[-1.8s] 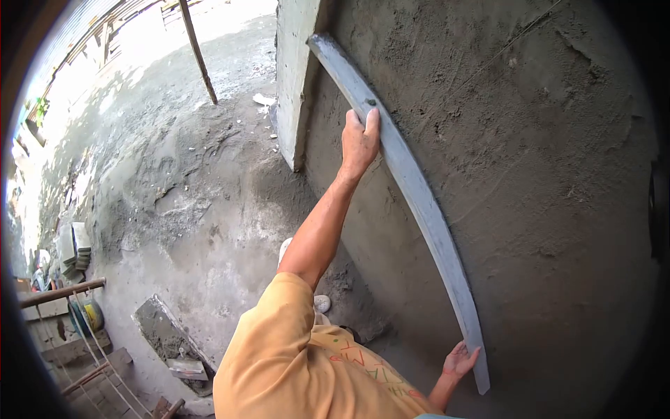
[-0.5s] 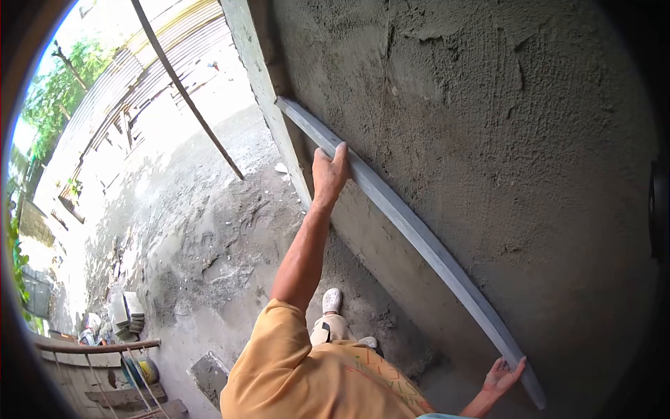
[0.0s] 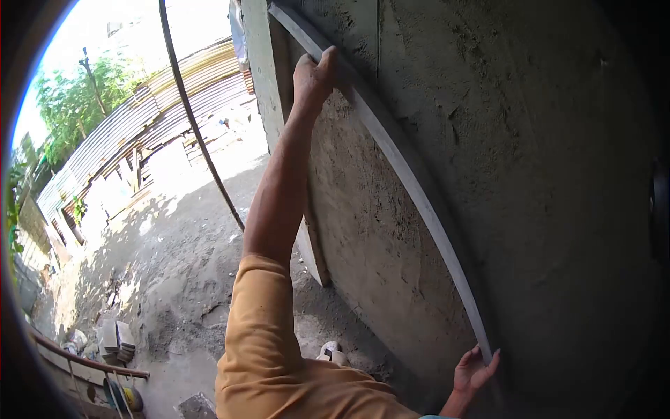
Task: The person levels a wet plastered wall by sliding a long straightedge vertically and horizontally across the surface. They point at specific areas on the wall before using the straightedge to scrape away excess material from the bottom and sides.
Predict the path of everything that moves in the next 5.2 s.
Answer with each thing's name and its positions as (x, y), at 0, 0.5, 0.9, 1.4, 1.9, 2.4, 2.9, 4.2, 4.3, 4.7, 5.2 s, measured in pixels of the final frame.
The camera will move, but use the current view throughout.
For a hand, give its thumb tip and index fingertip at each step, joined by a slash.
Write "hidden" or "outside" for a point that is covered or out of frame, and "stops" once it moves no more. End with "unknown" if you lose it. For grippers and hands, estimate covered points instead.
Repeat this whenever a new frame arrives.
long aluminum straightedge: (402, 162) (393, 179) (388, 246) (414, 174) (391, 254) (435, 220) (418, 252) (386, 304) (391, 300) (413, 290) (424, 300)
left hand: (335, 50)/(328, 64) (319, 63)/(319, 73) (337, 182)/(334, 188) (333, 49)/(335, 61) (342, 191)/(334, 195) (344, 109)/(345, 117) (341, 167)/(345, 175) (358, 286)/(359, 294) (362, 281)/(361, 288) (381, 265)/(388, 274) (379, 250)/(390, 256)
right hand: (499, 351)/(489, 340) (476, 341)/(466, 331) (489, 369)/(481, 363) (500, 353)/(490, 342) (492, 370)/(484, 364) (526, 375)/(519, 366) (515, 369)/(510, 357) (445, 330)/(444, 331) (469, 336)/(466, 336) (536, 364)/(528, 359) (489, 418)/(523, 402)

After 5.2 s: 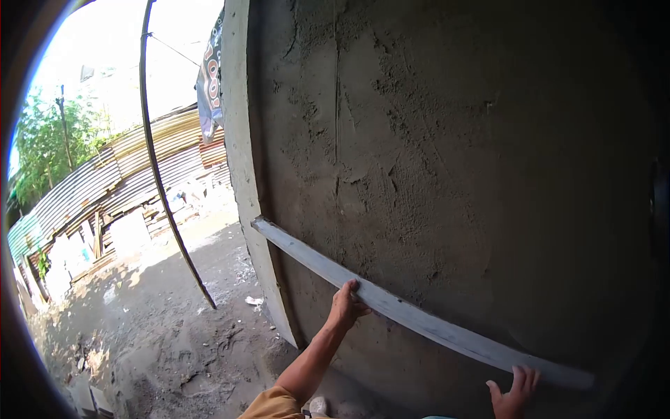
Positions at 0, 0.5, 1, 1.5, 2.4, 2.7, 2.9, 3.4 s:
long aluminum straightedge: (396, 308) (397, 222) (459, 61) outside (423, 163) (441, 50) (445, 29) (430, 71)
left hand: (352, 282)/(360, 287) (388, 236)/(365, 197) (440, 62)/(431, 12) outside (415, 168)/(403, 130) (416, 47)/(399, 13) (410, 22)/outside (407, 70)/(390, 41)
right hand: (491, 384)/(514, 359) (512, 354)/(528, 340) (540, 242)/(558, 242) (518, 99)/(539, 98) (546, 281)/(558, 269) (563, 217)/(577, 213) (562, 177)/(577, 175) (556, 225)/(566, 221)

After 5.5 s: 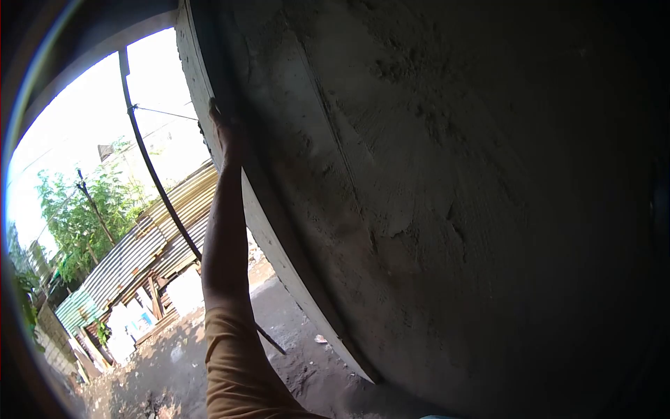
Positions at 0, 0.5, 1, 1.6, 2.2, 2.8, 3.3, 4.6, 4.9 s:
long aluminum straightedge: hidden (221, 123) (246, 179) (249, 153) (309, 245) (295, 254) (244, 262) (571, 349) (586, 376)

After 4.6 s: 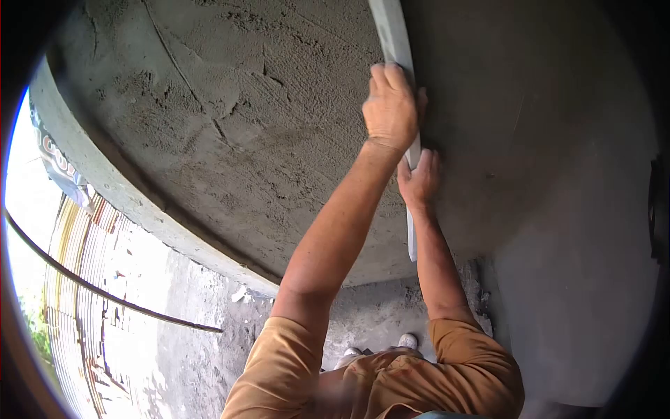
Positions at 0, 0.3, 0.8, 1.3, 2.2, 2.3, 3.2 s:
long aluminum straightedge: (407, 110) (443, 128) (256, 118) (414, 119) (515, 107) (493, 119) (413, 143)
left hand: (423, 92)/(394, 71) (437, 155)/(419, 124) (252, 320)/(244, 317) (272, 330)/(266, 332) (275, 333)/(271, 338) (273, 334)/(269, 339) (254, 374)/(254, 375)
right hand: (403, 157)/(418, 154) (432, 150)/(449, 151) (233, 105)/(249, 95) (398, 113)/(417, 114) (510, 84)/(526, 95) (487, 102)/(503, 110) (405, 116)/(427, 123)

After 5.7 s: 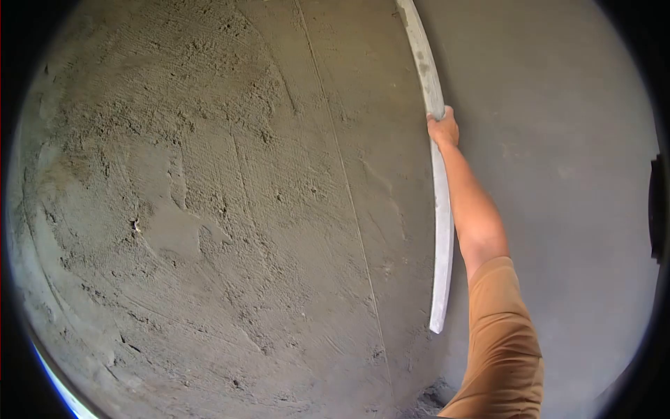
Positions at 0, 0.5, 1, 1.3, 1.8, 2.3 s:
long aluminum straightedge: hidden hidden (438, 253) (484, 357) outside outside

